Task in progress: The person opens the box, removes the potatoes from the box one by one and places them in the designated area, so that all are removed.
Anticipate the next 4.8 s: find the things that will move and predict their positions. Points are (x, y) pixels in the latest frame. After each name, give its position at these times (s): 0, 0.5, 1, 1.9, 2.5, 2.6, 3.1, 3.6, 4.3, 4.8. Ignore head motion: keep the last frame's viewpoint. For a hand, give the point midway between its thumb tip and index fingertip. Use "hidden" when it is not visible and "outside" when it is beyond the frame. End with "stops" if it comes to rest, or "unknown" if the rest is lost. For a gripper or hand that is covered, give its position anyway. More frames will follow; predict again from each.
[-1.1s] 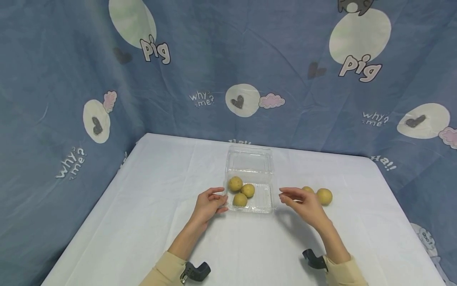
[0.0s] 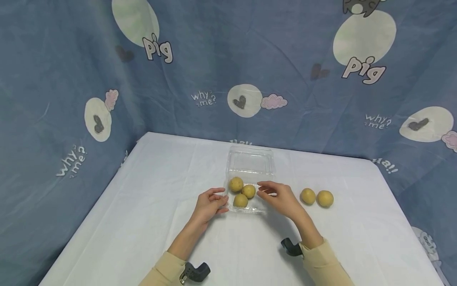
round yellow potato: (248, 191) (248, 191) (248, 191) (248, 193) (249, 195) (249, 195) (252, 193) (253, 191) (253, 196) (258, 196)
right hand: (251, 188) (247, 184) (244, 182) (241, 187) (239, 190) (239, 190) (241, 190) (244, 186) (244, 192) (250, 192)

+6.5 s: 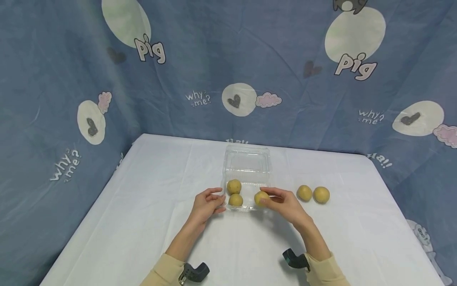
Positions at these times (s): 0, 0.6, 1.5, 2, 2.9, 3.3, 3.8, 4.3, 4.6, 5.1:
round yellow potato: (261, 199) (273, 195) (284, 200) (289, 203) (297, 210) (300, 211) (301, 211) (306, 212) stops
right hand: (254, 196) (265, 191) (277, 195) (282, 198) (289, 204) (291, 205) (294, 204) (299, 204) (302, 204) (306, 204)

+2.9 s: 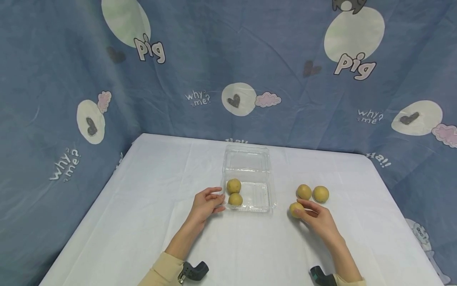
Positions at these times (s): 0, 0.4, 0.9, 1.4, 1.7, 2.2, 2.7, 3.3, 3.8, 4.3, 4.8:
round yellow potato: (296, 210) (299, 211) (300, 211) (305, 211) stops
right hand: (289, 204) (291, 204) (293, 203) (299, 203) (301, 204) (305, 204) (309, 207) (300, 215) (290, 218) (286, 213) (278, 202)

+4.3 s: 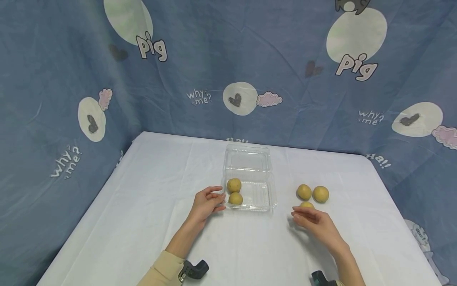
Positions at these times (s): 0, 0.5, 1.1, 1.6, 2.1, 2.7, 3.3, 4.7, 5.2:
round yellow potato: (234, 185) (234, 185) (234, 185) (234, 185) (234, 185) (234, 185) (233, 186) (239, 186) (246, 184)
right hand: (287, 213) (279, 201) (261, 190) (247, 184) (239, 182) (232, 182) (228, 181) (230, 181) (237, 180)

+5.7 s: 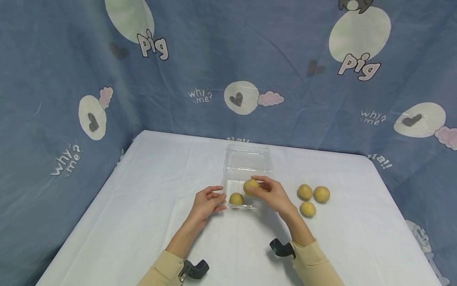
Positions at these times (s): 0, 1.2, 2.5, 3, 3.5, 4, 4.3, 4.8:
round yellow potato: (251, 188) (262, 194) (267, 200) (270, 202) (274, 204) (279, 206) (281, 207) (286, 210)
right hand: (243, 183) (254, 190) (259, 196) (262, 198) (266, 199) (271, 202) (273, 203) (278, 205)

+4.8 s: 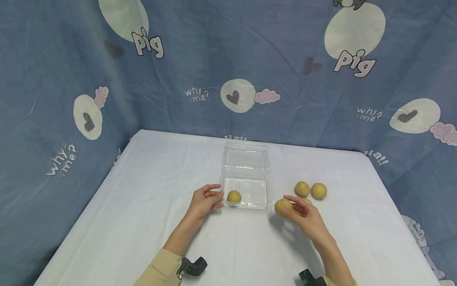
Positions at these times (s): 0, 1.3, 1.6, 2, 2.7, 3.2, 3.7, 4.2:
round yellow potato: (283, 207) (294, 216) (298, 217) (307, 219) (317, 213) (322, 210) stops
right hand: (275, 203) (287, 209) (291, 210) (301, 212) (310, 207) (316, 204) stops

